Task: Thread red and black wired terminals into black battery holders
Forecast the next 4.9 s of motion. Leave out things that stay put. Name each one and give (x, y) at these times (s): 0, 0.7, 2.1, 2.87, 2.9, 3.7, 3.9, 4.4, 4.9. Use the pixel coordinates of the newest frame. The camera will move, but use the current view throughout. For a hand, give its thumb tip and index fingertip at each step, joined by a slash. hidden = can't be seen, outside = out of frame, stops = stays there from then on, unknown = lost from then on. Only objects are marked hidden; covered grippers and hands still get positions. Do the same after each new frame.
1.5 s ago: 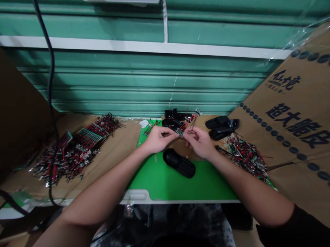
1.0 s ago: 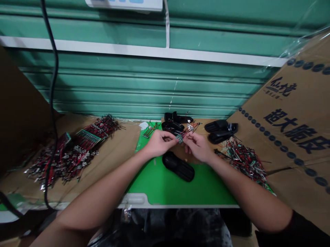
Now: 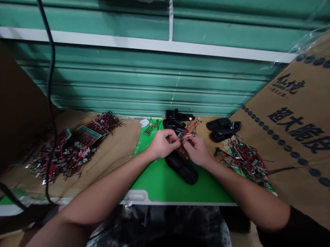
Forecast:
strip of small circuit boards with red and black wires: (187, 131) (162, 112) (145, 152) (150, 174) stops
small circuit board with red and black wired terminals: hidden (180, 137) (182, 131) (176, 135) (176, 135) (179, 134) (180, 134) (180, 135) (177, 134)
left hand: (181, 142)/(176, 144) (161, 118)/(158, 121) (144, 138)/(141, 137) (176, 128)/(174, 131) (176, 128)/(174, 131) (177, 131)/(174, 134) (178, 132)/(174, 135) (183, 134)/(178, 140) (179, 135)/(175, 140)
right hand: (180, 141)/(182, 145) (182, 145)/(186, 147) (187, 132)/(186, 133) (179, 139)/(181, 138) (179, 139)/(180, 138) (184, 135)/(185, 134) (184, 134)/(186, 133) (181, 136)/(184, 137) (181, 138)/(183, 136)

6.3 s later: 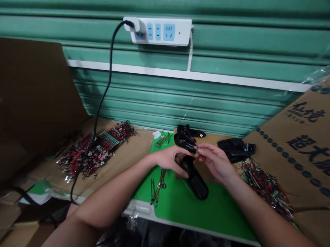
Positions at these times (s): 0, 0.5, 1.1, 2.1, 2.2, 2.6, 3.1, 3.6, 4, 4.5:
black battery holder: (194, 178) (183, 156) (187, 159) (187, 159) (186, 158) (186, 156) (187, 158) (187, 160) stops
small circuit board with red and black wired terminals: (195, 146) (199, 147) (193, 153) (193, 153) (193, 152) (193, 152) (194, 156) (195, 158) stops
left hand: (189, 180)/(196, 165) (186, 148)/(185, 146) (191, 151)/(190, 152) (192, 154)/(191, 150) (193, 153)/(192, 149) (192, 151)/(191, 146) (192, 153)/(191, 147) (194, 155)/(192, 150) stops
right hand: (200, 150)/(199, 147) (201, 149)/(203, 147) (191, 156)/(194, 152) (193, 155)/(190, 153) (193, 155)/(190, 153) (194, 153)/(192, 151) (190, 154)/(191, 153) (191, 154)/(190, 157) stops

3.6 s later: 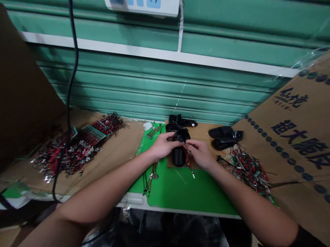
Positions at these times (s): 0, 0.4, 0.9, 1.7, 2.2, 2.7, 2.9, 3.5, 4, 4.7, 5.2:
black battery holder: (178, 150) (179, 151) (179, 151) (178, 152) (172, 144) (171, 145) (172, 146) (179, 155) (180, 157) (178, 156) (177, 156)
small circuit board with red and black wired terminals: (186, 148) (185, 148) (185, 148) (185, 148) (182, 140) (182, 141) (185, 138) (188, 142) (188, 143) (187, 144) (186, 145)
left hand: (185, 144)/(183, 139) (185, 146)/(184, 140) (185, 146)/(185, 140) (184, 144)/(184, 139) (174, 132)/(174, 133) (179, 134)/(177, 135) (180, 140)/(179, 135) (188, 153)/(184, 141) (189, 150)/(186, 143) (188, 149)/(185, 143) (186, 149)/(184, 143)
right hand: (182, 144)/(181, 147) (183, 143)/(183, 150) (182, 144)/(182, 149) (182, 143)/(182, 150) (184, 147)/(183, 142) (188, 146)/(185, 144) (192, 139)/(191, 138) (190, 140)/(190, 140) (188, 142)/(187, 142) (188, 143)/(190, 141) (188, 145)/(188, 144)

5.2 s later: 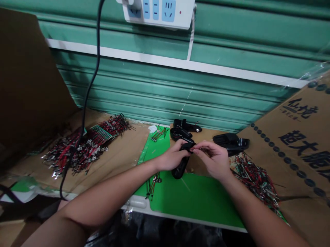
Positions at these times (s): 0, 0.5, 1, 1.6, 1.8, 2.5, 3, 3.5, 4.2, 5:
black battery holder: (181, 161) (183, 161) (184, 159) (186, 160) (186, 161) (182, 159) (181, 158) (188, 150) (203, 140) (204, 139)
black battery holder: (236, 145) (236, 145) (236, 145) (236, 145) (236, 145) (236, 145) (236, 145) (236, 145) (236, 145) (224, 143)
left hand: (191, 154)/(189, 148) (191, 153)/(190, 148) (190, 144)/(191, 146) (192, 147)/(196, 147) (193, 147)/(196, 148) (185, 147)/(190, 149) (186, 147)/(190, 143) (187, 143)/(185, 138) (179, 148)/(180, 148) (192, 154)/(192, 155)
right hand: (193, 150)/(194, 149) (193, 148)/(192, 148) (196, 148)/(192, 146) (197, 148)/(192, 146) (195, 149)/(191, 147) (188, 155)/(186, 147) (184, 159)/(185, 146) (183, 163)/(186, 142) (196, 148)/(200, 136) (218, 146)/(216, 135)

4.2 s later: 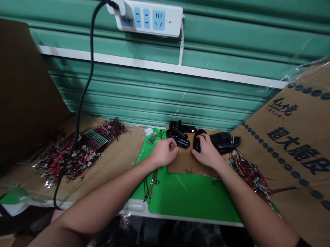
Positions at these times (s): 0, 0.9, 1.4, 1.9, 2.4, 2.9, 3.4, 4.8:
black battery holder: (228, 144) (217, 142) (221, 148) (223, 148) (182, 157) (176, 162) stops
strip of small circuit boards with red and black wires: (155, 136) (155, 136) (155, 136) (155, 136) (156, 134) (164, 123) (188, 142) (192, 147)
left hand: (175, 149)/(177, 149) (188, 155)/(188, 155) unknown
right hand: (192, 149)/(195, 137) (212, 145)/(210, 135) (223, 149)/(219, 142) (226, 146)/(219, 143) (190, 161)/(174, 159) (183, 170)/(172, 161) (185, 149)/(185, 152) (184, 151)/(187, 155)

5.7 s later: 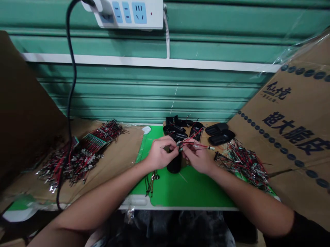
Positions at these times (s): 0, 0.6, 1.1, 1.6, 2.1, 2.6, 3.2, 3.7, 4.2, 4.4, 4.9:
strip of small circuit boards with red and black wires: (188, 141) (179, 128) (154, 122) (157, 129) stops
small circuit board with red and black wired terminals: hidden (184, 148) (185, 145) (184, 147) (180, 147) (178, 144) (180, 144) (180, 145) (180, 145) (180, 145) (178, 142)
left hand: (180, 147)/(178, 151) (176, 138)/(172, 139) (149, 127)/(150, 130) (161, 133)/(155, 140) (183, 145)/(179, 146) (180, 144)/(176, 146) (177, 145)/(174, 146) (181, 145)/(178, 146) (180, 142)/(175, 144) (180, 141)/(174, 143) (175, 139)/(172, 136)
right hand: (180, 146)/(182, 149) (179, 150)/(182, 153) (182, 147)/(185, 149) (180, 148)/(183, 150) (177, 153)/(182, 154) (177, 151)/(182, 153) (182, 142)/(186, 145) (175, 153)/(181, 155) (182, 144)/(185, 147) (183, 142)/(185, 146) (181, 146)/(177, 144)

